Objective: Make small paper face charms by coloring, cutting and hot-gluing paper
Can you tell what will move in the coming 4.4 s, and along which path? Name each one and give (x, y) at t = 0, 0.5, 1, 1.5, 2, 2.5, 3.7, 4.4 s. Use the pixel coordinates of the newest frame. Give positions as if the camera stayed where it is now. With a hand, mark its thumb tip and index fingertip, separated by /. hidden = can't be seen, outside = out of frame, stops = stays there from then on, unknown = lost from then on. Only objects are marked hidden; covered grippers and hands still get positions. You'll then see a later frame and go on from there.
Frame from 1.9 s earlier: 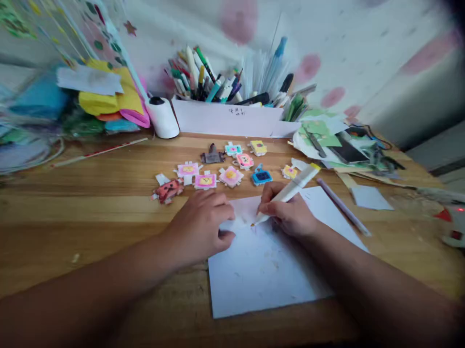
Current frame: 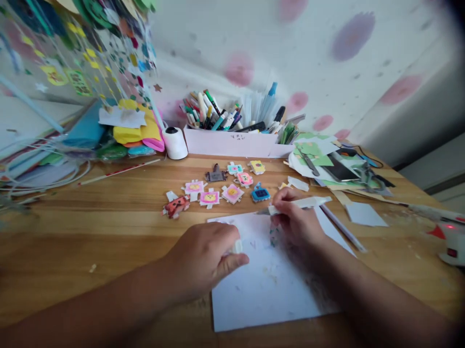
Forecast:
white dual-tip marker: (296, 205) (273, 212) (275, 213) (275, 212) (276, 212) (277, 212) (276, 212) (273, 214)
white marker cap: (237, 246) (239, 261) (239, 265) stops
left hand: (249, 253)/(228, 256) (240, 263)/(233, 258) (241, 267)/(232, 262) (243, 264)/(232, 262) (242, 264)/(233, 257) (242, 260)/(234, 255) (238, 261)/(232, 258) (237, 262)/(231, 260)
right hand: (277, 201)/(283, 204) (248, 214)/(259, 217) (249, 215)/(260, 220) stops

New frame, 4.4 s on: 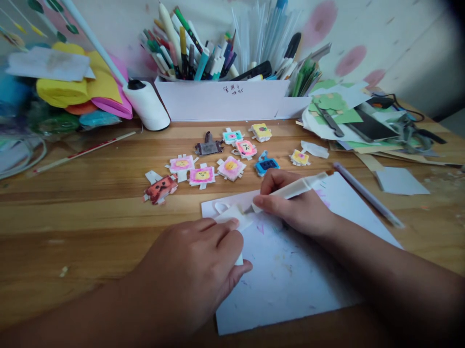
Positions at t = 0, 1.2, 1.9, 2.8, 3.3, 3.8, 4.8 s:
white dual-tip marker: (288, 191) (289, 193) (289, 192) (296, 187) (297, 189) (297, 189) (294, 184)
small white paper charm with loop: (232, 216) (233, 215) (235, 216) (250, 221) stops
left hand: (241, 256)/(233, 253) (240, 258)/(237, 243) (238, 262)/(235, 247) (247, 259)/(242, 244) stops
right hand: (254, 200)/(270, 201) (254, 205)/(268, 205) (250, 197)/(264, 200) (261, 195)/(275, 194) (262, 200)/(277, 199) (262, 200)/(277, 199) (257, 190)/(270, 195)

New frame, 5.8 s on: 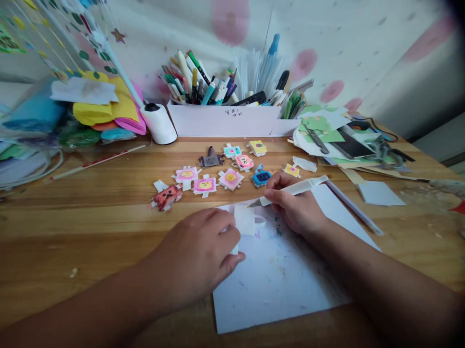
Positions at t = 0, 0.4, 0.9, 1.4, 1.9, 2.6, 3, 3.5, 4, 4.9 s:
white dual-tip marker: (291, 190) (289, 196) (287, 195) (285, 195) (288, 195) (285, 199) (282, 207) (287, 200) (310, 221) (289, 273)
white marker cap: (235, 249) (241, 255) (233, 252) (232, 250) (231, 249) (228, 248) (227, 248) (228, 245) (229, 227) (255, 282)
left hand: (241, 255)/(234, 248) (243, 258)/(255, 236) (238, 252)/(240, 240) (237, 250)/(243, 235) (236, 252)/(242, 236) (234, 248)/(237, 236) (235, 251)/(239, 237) (234, 251)/(237, 239) (244, 239)/(235, 233) (269, 321)/(240, 294)
right hand: (261, 191)/(270, 195) (258, 198)/(264, 199) (257, 199)/(268, 200) (256, 199)/(268, 202) (259, 200)/(270, 203) (258, 204)/(270, 207) (251, 211)/(267, 214) (255, 205)/(267, 206) (263, 224)/(275, 219) (361, 262)/(347, 277)

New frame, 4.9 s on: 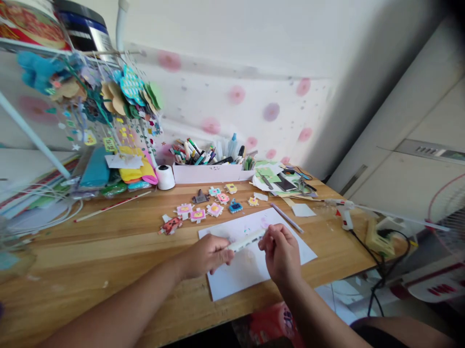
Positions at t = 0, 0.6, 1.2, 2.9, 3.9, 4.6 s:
black patterned dual-tip pen: hidden hidden hidden hidden (213, 204) (250, 203)
red pen cap: hidden hidden hidden hidden (213, 183) (267, 193)
left hand: (237, 253)/(227, 265) (195, 207)/(188, 218) (221, 235)/(219, 242) (225, 235)/(222, 234) (219, 214)/(219, 224) (227, 228)/(219, 237)
right hand: (269, 227)/(269, 239) outside/(144, 347) (230, 163)/(231, 161) unknown

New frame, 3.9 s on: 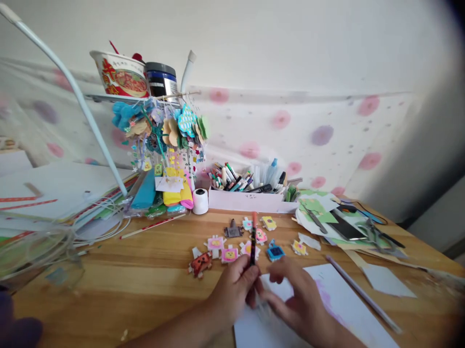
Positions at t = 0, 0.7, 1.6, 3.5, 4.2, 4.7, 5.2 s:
small white paper charm with loop: (264, 292) (264, 292) (259, 286) (265, 288) (265, 284) stops
black patterned dual-tip pen: (253, 249) (306, 262) (448, 345) hidden (307, 273) stops
yellow pen cap: hidden (258, 286) (248, 296) (255, 298) (262, 308) stops
red pen cap: (254, 220) (335, 252) outside hidden (328, 268) stops
left hand: (262, 270)/(259, 281) (271, 293)/(259, 303) (252, 299)/(255, 294) (259, 298)/(261, 291) (263, 307)/(273, 297) stops
right hand: (261, 289)/(262, 279) (301, 247)/(310, 263) (397, 327)/(403, 344) unknown

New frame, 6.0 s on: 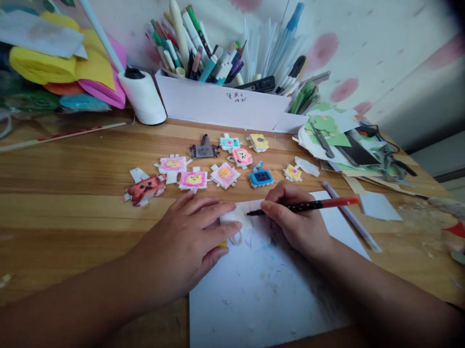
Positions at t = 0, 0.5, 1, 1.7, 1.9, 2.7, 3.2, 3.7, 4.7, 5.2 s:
small white paper charm with loop: (234, 218) (237, 219) (243, 222) (244, 222) (243, 221) (240, 226) (240, 226) (240, 226) (240, 226) (243, 222)
black patterned dual-tip pen: (301, 207) (291, 224) (301, 212) (302, 210) (303, 206) (314, 238) (283, 239) (288, 251) (365, 212) (307, 202)
yellow pen cap: (223, 245) (222, 245) (225, 246) (224, 246) (224, 244) (230, 245) (232, 258) (304, 316) (459, 210) (351, 203)
red pen cap: (340, 202) (322, 255) (342, 208) (341, 207) (341, 199) (378, 228) (340, 223) (278, 180) (217, 255) (229, 273)
left hand: (223, 244)/(240, 230) (223, 242)/(236, 232) (229, 247)/(240, 230) (229, 248)/(239, 231) (229, 247)/(239, 231) (249, 260)/(227, 257) (254, 268)/(229, 273) outside/(231, 300) (233, 264)/(210, 275) (237, 275)/(224, 272)
right hand: (262, 204)/(275, 213) (257, 210)/(247, 198) (263, 207)/(268, 215) (264, 205)/(272, 215) (264, 206)/(274, 215) (260, 251)/(275, 245) (241, 280)/(257, 256) (255, 230)/(252, 221) (319, 202)/(307, 214) (268, 195)/(278, 201)

